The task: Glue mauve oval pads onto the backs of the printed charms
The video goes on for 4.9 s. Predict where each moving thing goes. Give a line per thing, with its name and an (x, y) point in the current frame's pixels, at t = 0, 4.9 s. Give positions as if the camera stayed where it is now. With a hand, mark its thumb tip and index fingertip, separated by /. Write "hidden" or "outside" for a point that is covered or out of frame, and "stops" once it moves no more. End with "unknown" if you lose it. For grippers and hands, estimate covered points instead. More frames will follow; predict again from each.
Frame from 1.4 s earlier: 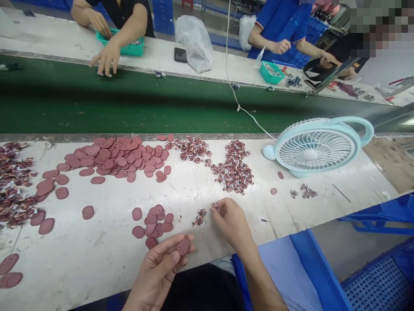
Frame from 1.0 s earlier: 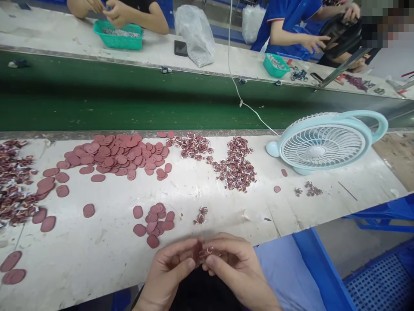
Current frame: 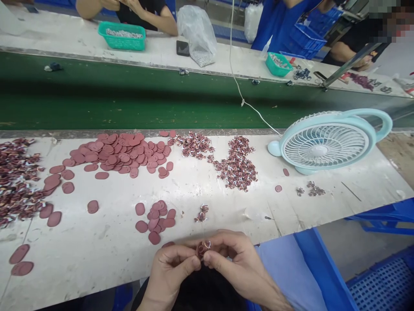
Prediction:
left hand: (203, 254)/(200, 264) (205, 256)/(203, 244)

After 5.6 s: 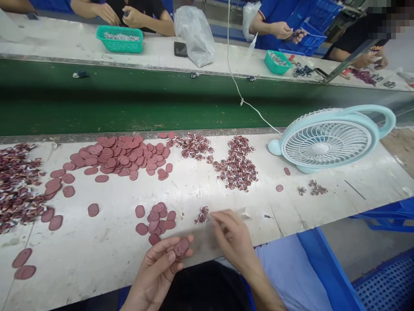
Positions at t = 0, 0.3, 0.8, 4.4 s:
translucent glue bottle: (246, 213) (246, 213) (246, 213) (260, 218)
mauve oval pad: (182, 247) (182, 250) (196, 252) hidden
red and white printed charm: (204, 211) (204, 223) (203, 259) hidden
left hand: (180, 249)/(178, 240) (180, 252)/(179, 242) (194, 256)/(192, 243) (197, 265)/(194, 249)
right hand: (219, 227)/(210, 219) (214, 214)/(204, 210) (206, 266)/(202, 257) (264, 208)/(248, 210)

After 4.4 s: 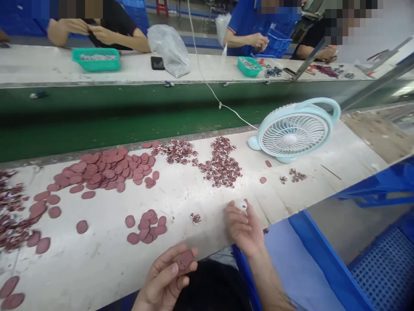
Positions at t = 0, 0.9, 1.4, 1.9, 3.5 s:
translucent glue bottle: (241, 209) hidden hidden (231, 237) (222, 209)
mauve oval pad: (185, 259) (192, 255) (191, 253) (190, 253) (183, 254)
red and white printed charm: (195, 218) (195, 218) (195, 218) (195, 218) (190, 250)
left hand: (183, 260)/(183, 247) (190, 254)/(191, 243) (189, 251)/(190, 242) (190, 251)/(190, 242) (184, 254)/(182, 259)

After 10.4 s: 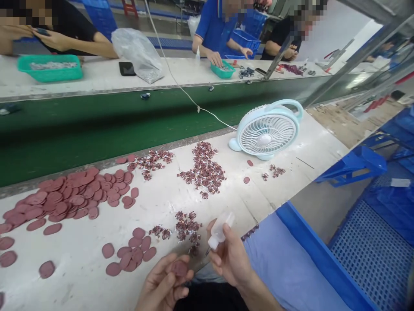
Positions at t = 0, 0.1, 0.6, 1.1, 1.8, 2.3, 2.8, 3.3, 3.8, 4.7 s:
translucent glue bottle: (221, 230) (221, 232) (221, 252) (221, 255) (225, 259) (231, 212) (224, 210) stops
mauve oval pad: (180, 269) (184, 266) (179, 269) (179, 269) (180, 269) (174, 267) (158, 268) (172, 272) (177, 274) (180, 275)
red and white printed charm: hidden hidden (184, 250) (184, 250) (184, 250) (184, 250) (188, 249) (194, 261) (174, 272) (175, 271)
left hand: (176, 272)/(173, 257) (182, 268)/(179, 254) (175, 271)/(180, 257) (176, 268)/(181, 256) (178, 270)/(183, 258) (172, 268)/(172, 259) (155, 269)/(156, 261) (170, 277)/(170, 268) (176, 285)/(173, 272) (181, 277)/(181, 292)
right hand: (224, 222)/(210, 229) (219, 227)/(208, 229) (200, 268)/(201, 246) (200, 265)/(196, 247) (202, 271)/(199, 251) (229, 205)/(223, 206) (197, 256)/(186, 252) (204, 270)/(203, 264) (184, 283)/(177, 269) (182, 282)/(176, 278)

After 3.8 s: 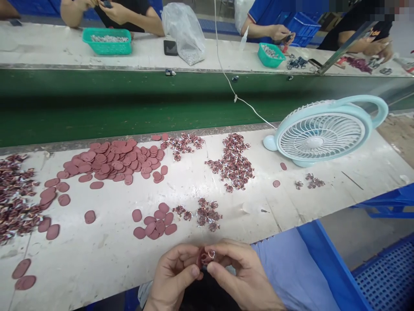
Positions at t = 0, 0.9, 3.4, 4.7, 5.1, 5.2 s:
translucent glue bottle: (245, 208) (245, 208) (245, 208) (245, 252) (251, 247) (252, 247)
red and white printed charm: (208, 256) (209, 255) (316, 237) hidden hidden hidden
left hand: (202, 267)/(196, 254) (208, 262)/(204, 276) unknown
right hand: (209, 268)/(205, 253) (208, 267)/(203, 261) (311, 226)/(303, 231) (228, 268)/(234, 238) unknown

